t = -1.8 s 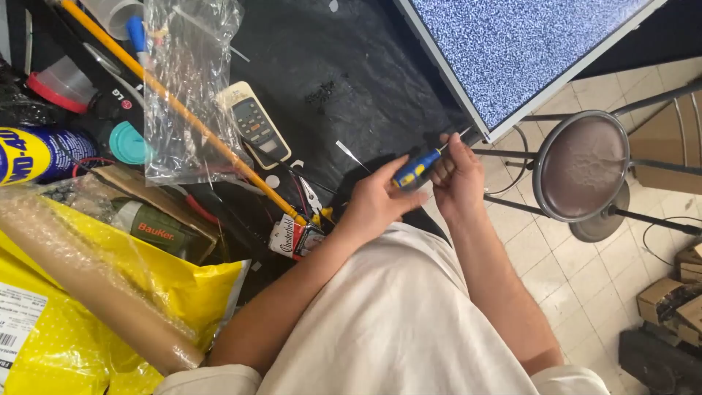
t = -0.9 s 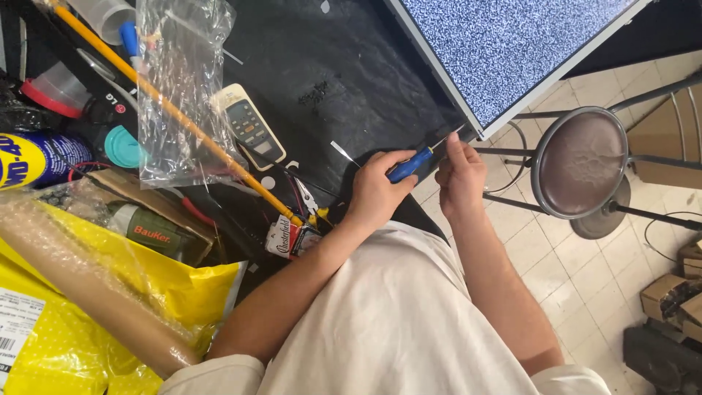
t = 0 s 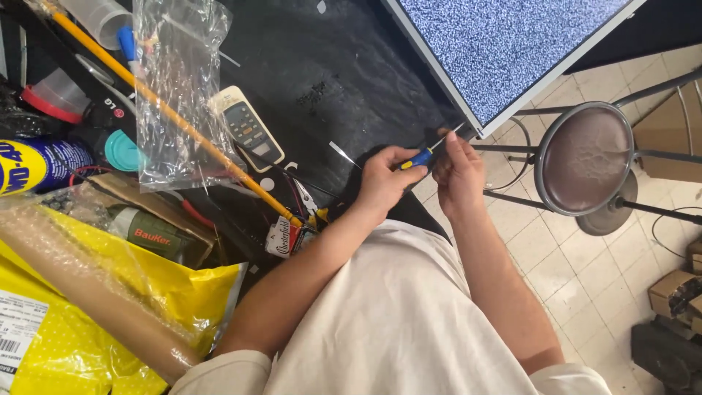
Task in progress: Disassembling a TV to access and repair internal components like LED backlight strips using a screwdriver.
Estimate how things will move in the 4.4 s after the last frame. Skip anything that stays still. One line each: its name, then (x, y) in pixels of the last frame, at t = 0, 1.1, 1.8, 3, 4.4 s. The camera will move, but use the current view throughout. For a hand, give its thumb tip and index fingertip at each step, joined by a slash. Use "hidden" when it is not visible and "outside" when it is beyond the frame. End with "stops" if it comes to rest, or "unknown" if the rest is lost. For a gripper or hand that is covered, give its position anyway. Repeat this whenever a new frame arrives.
blue and yellow screwdriver: (423, 156) (427, 150) (426, 151) (432, 159) (344, 161)
left hand: (425, 170)/(418, 154) (429, 149)/(429, 147) (429, 147)/(429, 148) (436, 160)/(433, 153) (348, 165)/(342, 158)
right hand: (449, 133)/(440, 134) (474, 137)/(482, 134) (475, 138)/(479, 137) (486, 121)/(482, 142) (403, 112)/(402, 137)

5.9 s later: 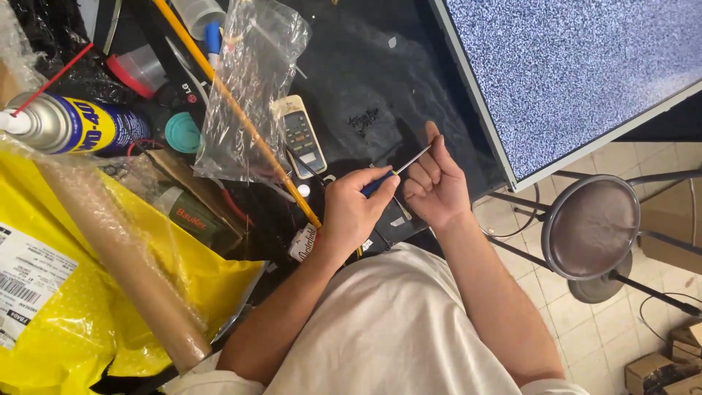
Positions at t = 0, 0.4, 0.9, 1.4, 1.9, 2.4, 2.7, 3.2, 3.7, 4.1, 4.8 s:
blue and yellow screwdriver: (392, 174) (396, 160) (395, 137) (402, 134) (388, 86) outside outside outside outside stops
left hand: (397, 177)/(391, 167) (396, 158)/(398, 159) (397, 139)/(394, 134) (401, 136)/(398, 128) (395, 87)/(389, 71) outside outside outside outside outside outside/(325, 21)
right hand: (440, 141)/(432, 126) (439, 133)/(432, 121) (445, 94)/(442, 102) (451, 95)/(449, 105) (433, 44)/(421, 41) outside outside outside outside outside outside

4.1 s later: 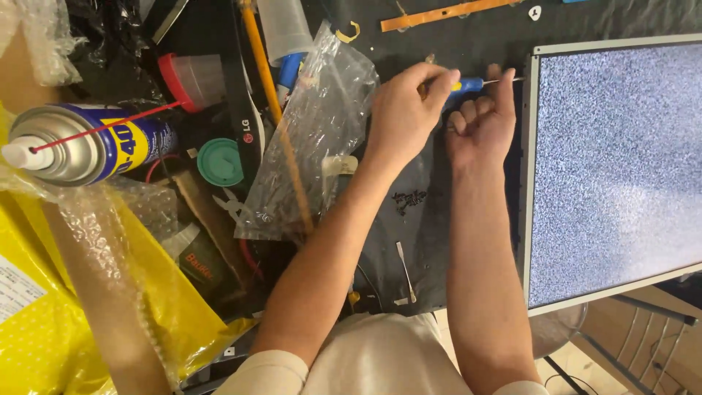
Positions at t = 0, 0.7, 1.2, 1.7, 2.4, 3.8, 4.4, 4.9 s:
left hand: (453, 74)/(453, 84) (457, 51)/(429, 117) (455, 89)/(459, 71) (454, 84)/(448, 74) (450, 94)/(462, 63) (445, 78)/(433, 117) (441, 76)/(436, 106) (438, 68)/(435, 108)
right hand: (512, 71)/(493, 72) (509, 66)/(494, 93) (516, 70)/(497, 79) (516, 73)/(500, 71) (517, 72)/(501, 68) (519, 74)/(505, 66) (518, 75)/(506, 64) (513, 68)/(495, 65)

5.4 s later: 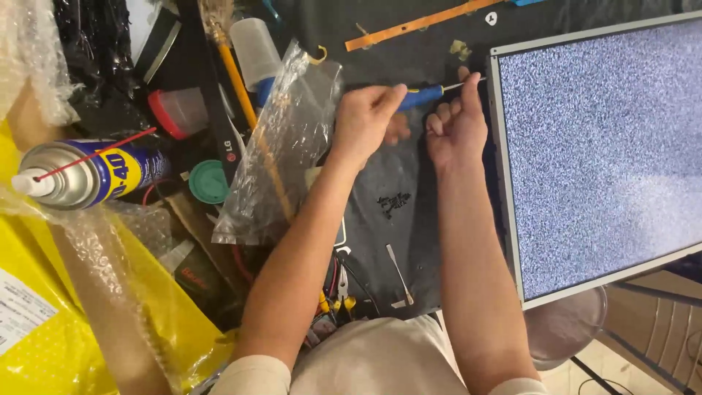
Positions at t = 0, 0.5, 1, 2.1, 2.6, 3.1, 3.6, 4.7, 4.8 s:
blue and yellow screwdriver: (432, 93) (434, 90) (432, 97) (434, 90) (434, 91) (434, 92) (498, 124) (537, 376) (550, 381)
left hand: (403, 87)/(400, 120) (409, 98)/(407, 89) (409, 90)/(398, 125) (411, 105)/(415, 88) (409, 108)/(418, 89) (412, 110)/(410, 91) (473, 147)/(459, 129) (525, 392)/(525, 377) outside/(537, 381)
right hand: (478, 76)/(463, 70) (481, 76)/(466, 68) (480, 77)/(465, 68) (476, 74)/(461, 65) (479, 76)/(463, 66) (485, 76)/(465, 66) (468, 293)/(469, 258) (588, 349)/(572, 342) (610, 354)/(589, 353)

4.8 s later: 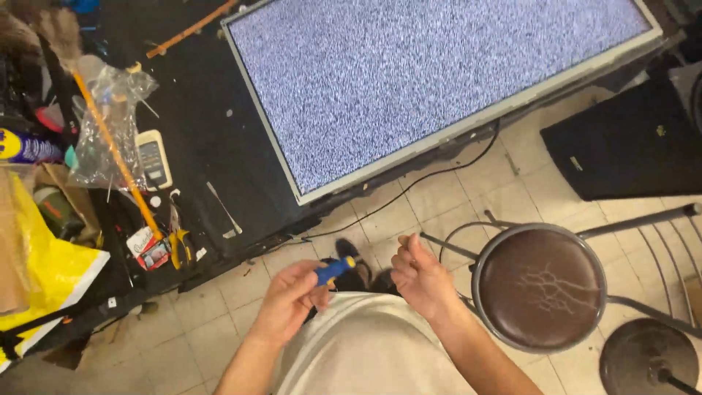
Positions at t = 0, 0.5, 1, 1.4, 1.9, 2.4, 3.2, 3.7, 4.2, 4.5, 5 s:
blue and yellow screwdriver: (339, 267) (364, 224) (449, 225) (473, 226) (531, 209) (485, 221) (373, 230) (347, 229) (341, 223) (340, 224) (338, 231)
left hand: (315, 277)/(327, 269) (341, 232)/(349, 229) (432, 242)/(438, 240) (486, 245)/(468, 241) (545, 222)/(530, 216) (497, 229)/(486, 227) (386, 243)/(375, 241) (359, 247)/(349, 241) (352, 248)/(350, 238) (351, 248)/(350, 237) (349, 245)/(338, 237)
right hand: (416, 236)/(405, 245) (413, 189)/(417, 209) (463, 183)/(462, 187) (463, 179)/(469, 182) (517, 163)/(505, 175) (466, 179)/(452, 186) (351, 201)/(337, 205) (333, 195)/(314, 196) (330, 188)/(310, 189) (329, 188)/(310, 189) (329, 215)/(353, 215)

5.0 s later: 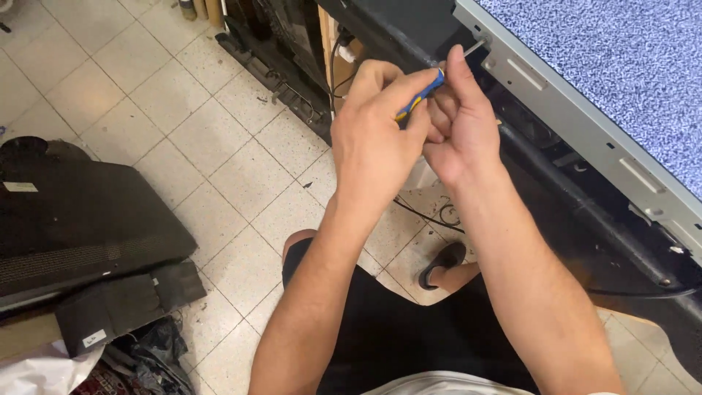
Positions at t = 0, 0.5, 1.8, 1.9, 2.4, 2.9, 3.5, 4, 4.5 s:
blue and yellow screwdriver: (435, 78) (439, 84) (437, 91) (432, 91) (438, 85) (452, 102) (465, 203) (506, 341) (520, 360)
left hand: (418, 106)/(432, 72) (400, 132)/(436, 87) (417, 96)/(424, 157) (424, 111)/(427, 124) (417, 89)/(417, 99) (443, 121)/(454, 84) (434, 223)/(478, 196) (509, 362)/(506, 332) (529, 389)/(524, 354)
right hand: (458, 51)/(461, 103) (465, 44)/(437, 71) (460, 55)/(443, 71) (458, 58)/(440, 72) (446, 175)/(442, 149) (505, 288)/(486, 258) (529, 286)/(513, 275) (557, 304)/(541, 286) (580, 333)/(580, 354)

